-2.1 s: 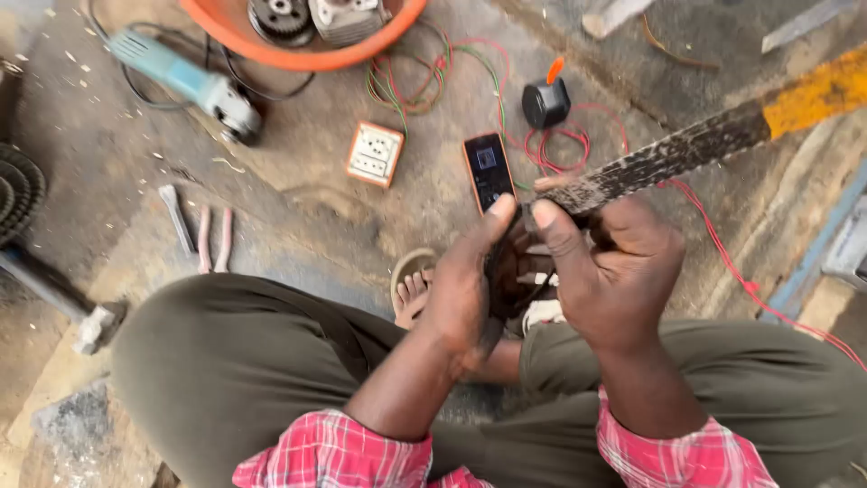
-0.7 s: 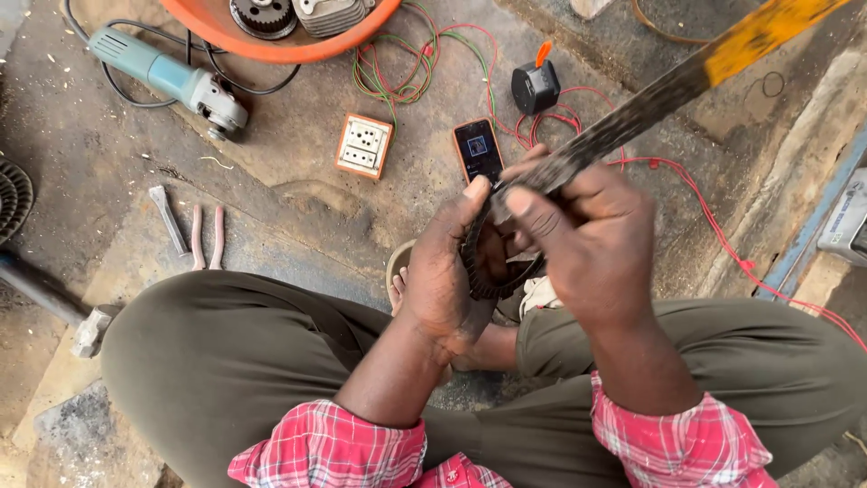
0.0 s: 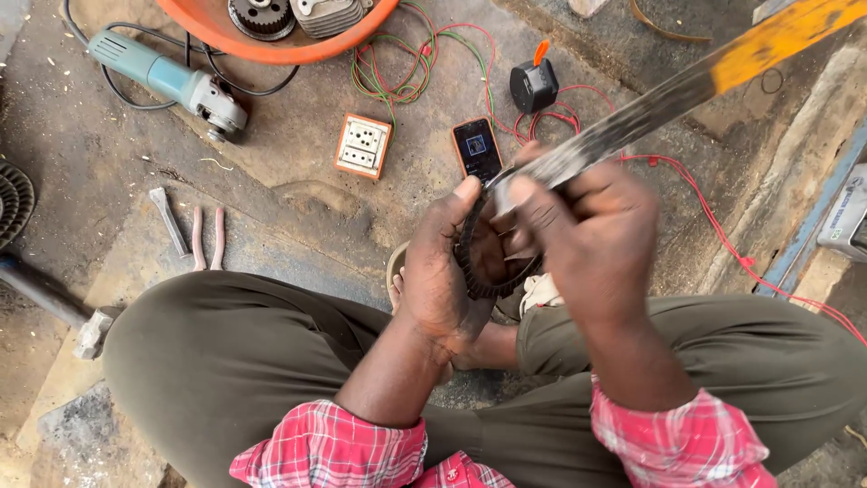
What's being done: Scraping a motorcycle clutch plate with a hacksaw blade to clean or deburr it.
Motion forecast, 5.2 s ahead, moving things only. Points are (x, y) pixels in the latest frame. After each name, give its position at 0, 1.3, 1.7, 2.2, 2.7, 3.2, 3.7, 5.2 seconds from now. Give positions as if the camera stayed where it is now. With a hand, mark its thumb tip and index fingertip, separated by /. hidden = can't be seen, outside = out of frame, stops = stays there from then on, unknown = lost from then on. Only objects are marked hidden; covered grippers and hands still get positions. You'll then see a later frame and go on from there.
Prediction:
orange and black hacksaw blade: (688, 88) (727, 133) (729, 133) (736, 123) (709, 122) (718, 231) (705, 253) (713, 248)
left hand: (465, 182)/(533, 156) (429, 193)/(524, 148) (451, 194)/(529, 167) (458, 190)/(539, 172) (459, 192)/(531, 185) (457, 188)/(526, 141) (458, 191)/(529, 146) (444, 199)/(514, 143)
right hand: (520, 183)/(523, 162) (561, 160)/(567, 148) (556, 163)/(561, 149) (565, 156)/(566, 151) (544, 171)/(543, 162) (537, 186)/(563, 162) (544, 183)/(562, 161) (559, 176)/(570, 154)

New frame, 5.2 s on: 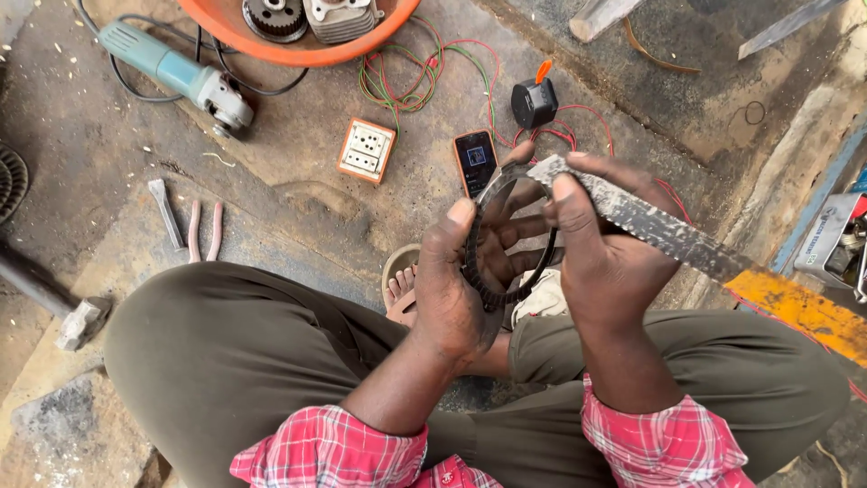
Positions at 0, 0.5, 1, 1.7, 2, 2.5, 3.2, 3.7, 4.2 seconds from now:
black clutch plate ring: (511, 235) (508, 238) (512, 245) (513, 245) (509, 243) (521, 261) (506, 254) (506, 248) (506, 242)
orange and black hacksaw blade: (711, 259) (698, 273) (707, 269) (695, 266) (720, 196) (773, 187) (743, 140) (750, 136) (735, 141)
left hand: (455, 200)/(522, 149) (463, 189)/(534, 150) (471, 189)/(538, 207) (471, 195)/(520, 216) (480, 185)/(550, 172) (507, 212)/(563, 218) (492, 203)/(544, 207) (490, 200)/(536, 164) (484, 196)/(524, 154)
right hand: (565, 183)/(578, 162) (540, 201)/(552, 186) (547, 201)/(554, 181) (540, 205)/(547, 185) (551, 220)/(564, 191) (575, 206)/(590, 184) (555, 181)/(548, 199) (558, 177)/(553, 197) (554, 175)/(545, 193)

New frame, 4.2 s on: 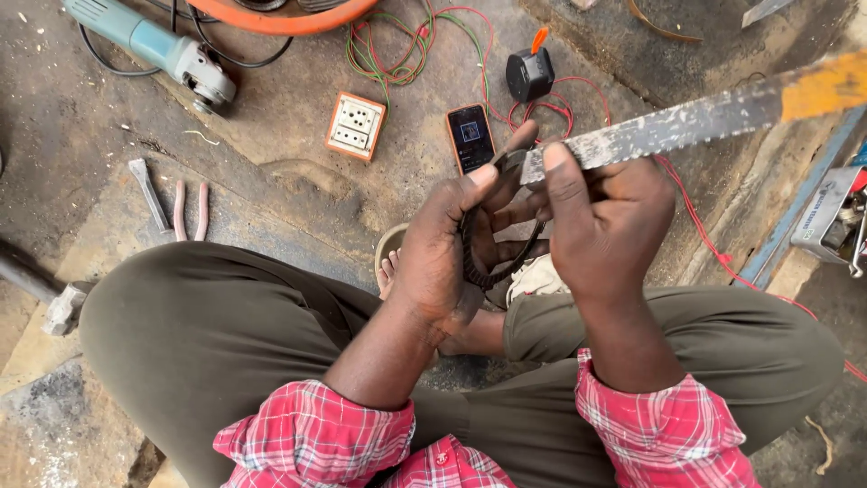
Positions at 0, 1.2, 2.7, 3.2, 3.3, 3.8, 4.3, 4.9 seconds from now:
black clutch plate ring: (504, 220) (495, 213) (473, 197) (461, 189) (459, 189) (493, 198) (503, 191) (510, 211)
orange and black hacksaw blade: (749, 107) (695, 108) (681, 82) (713, 112) (723, 112) (747, 116) (805, 98) (721, 107)
left hand: (482, 170)/(524, 127) (488, 179)/(509, 126) (424, 151)/(485, 101) (399, 138)/(467, 88) (395, 137)/(464, 90) (435, 163)/(488, 101) (428, 180)/(517, 89) (502, 256)/(522, 120)
right hand: (555, 148)/(545, 168) (546, 144)/(529, 163) (533, 175)/(564, 184) (538, 170)/(565, 193) (542, 173)/(557, 178) (569, 139)/(567, 153) (602, 142)/(592, 169) (556, 147)/(545, 167)

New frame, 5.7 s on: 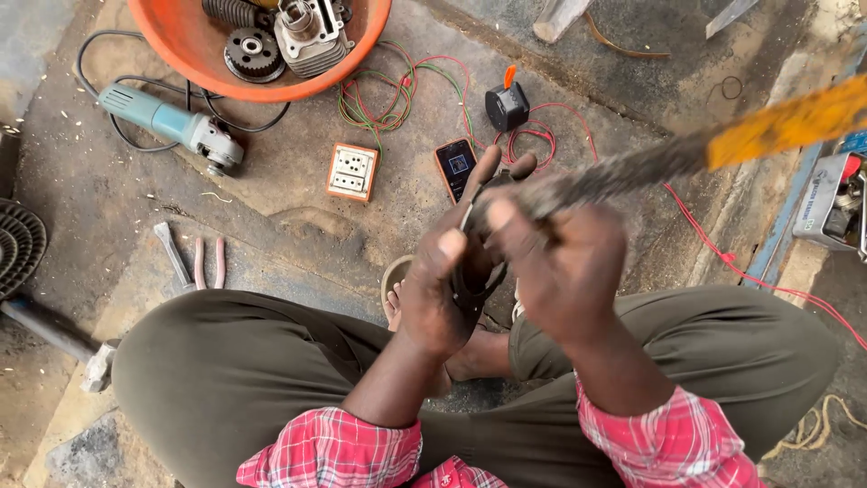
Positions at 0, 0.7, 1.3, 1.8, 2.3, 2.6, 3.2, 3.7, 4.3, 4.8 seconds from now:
black clutch plate ring: (485, 244) (490, 238) (483, 228) (502, 220) (510, 234) (508, 227) (491, 230) (485, 234) (481, 236) (480, 247)
orange and black hacksaw blade: (681, 157) (654, 190) (679, 130) (630, 141) (658, 134) (678, 122) (684, 144) (655, 150) (640, 126) (617, 137)
left hand: (449, 234)/(507, 159) (437, 191)/(495, 160) (446, 199)/(480, 160) (509, 256)/(497, 184) (548, 291)/(539, 207) (535, 262)/(523, 189) (460, 202)/(490, 164) (444, 186)/(495, 157) (437, 188)/(493, 161) (447, 186)/(513, 189)
right hand: (504, 210)/(498, 201) (482, 209)/(481, 203) (512, 175)/(511, 184) (526, 167)/(523, 188) (552, 164)/(542, 171) (563, 160)/(549, 169) (527, 178)/(537, 204) (503, 186)/(500, 185) (490, 187)/(481, 197) (494, 195)/(498, 187)

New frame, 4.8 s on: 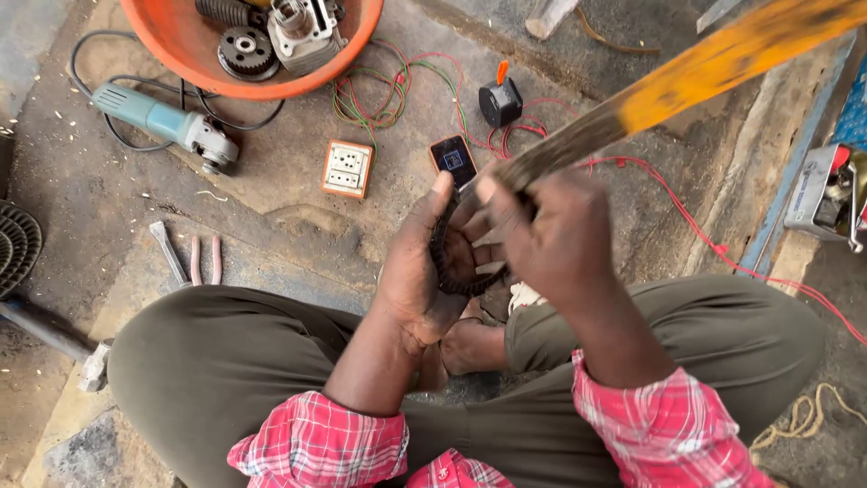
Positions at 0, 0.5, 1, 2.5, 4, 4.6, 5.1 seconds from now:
black clutch plate ring: (474, 237) (471, 235) (469, 226) (472, 217) (471, 218) (476, 223) (471, 237)
orange and black hacksaw blade: (606, 123) (603, 115) (633, 129) (607, 114) (640, 105) (680, 110) (629, 123)
left hand: (440, 177)/(506, 180) (438, 181)/(497, 180) (432, 183)/(479, 150) (458, 217)/(468, 152) (443, 242)/(457, 160) (439, 202)/(474, 156) (438, 184)/(500, 172)
right hand: (486, 184)/(490, 177) (477, 187)/(476, 193) (483, 182)/(479, 182) (504, 158)/(503, 185) (512, 159)/(502, 177) (513, 158)/(512, 171) (483, 189)/(498, 200)

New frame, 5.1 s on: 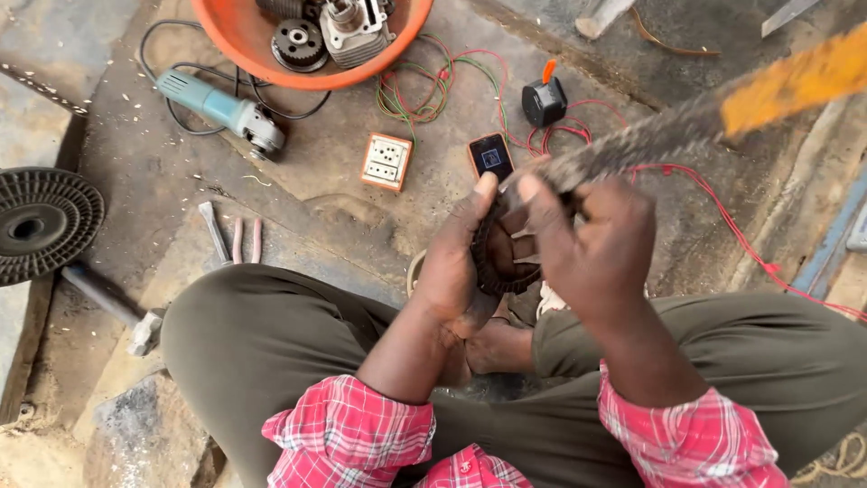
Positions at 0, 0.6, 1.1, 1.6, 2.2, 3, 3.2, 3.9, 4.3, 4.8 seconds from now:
black clutch plate ring: (512, 233) (507, 227) (506, 232) (511, 228) (502, 221) (510, 220) (504, 218) (508, 224) (508, 232) (508, 238)
orange and black hacksaw blade: (696, 123) (681, 100) (665, 132) (699, 107) (679, 119) (708, 140) (682, 129) (703, 116) (689, 145) (650, 126)
left hand: (483, 177)/(548, 168) (464, 178)/(548, 166) (469, 173)/(538, 159) (475, 176)/(534, 161) (463, 183)/(510, 148) (480, 191)/(517, 147) (476, 199)/(504, 141) (492, 201)/(515, 140) (472, 189)/(512, 150) (471, 187)/(532, 189)
right hand: (529, 184)/(543, 197) (518, 175)/(520, 191) (510, 191)/(526, 198) (545, 163)/(552, 191) (535, 164)/(536, 181) (529, 169)/(527, 186) (535, 164)/(532, 182) (539, 159)/(534, 174) (529, 178)/(531, 185) (511, 200)/(522, 198)

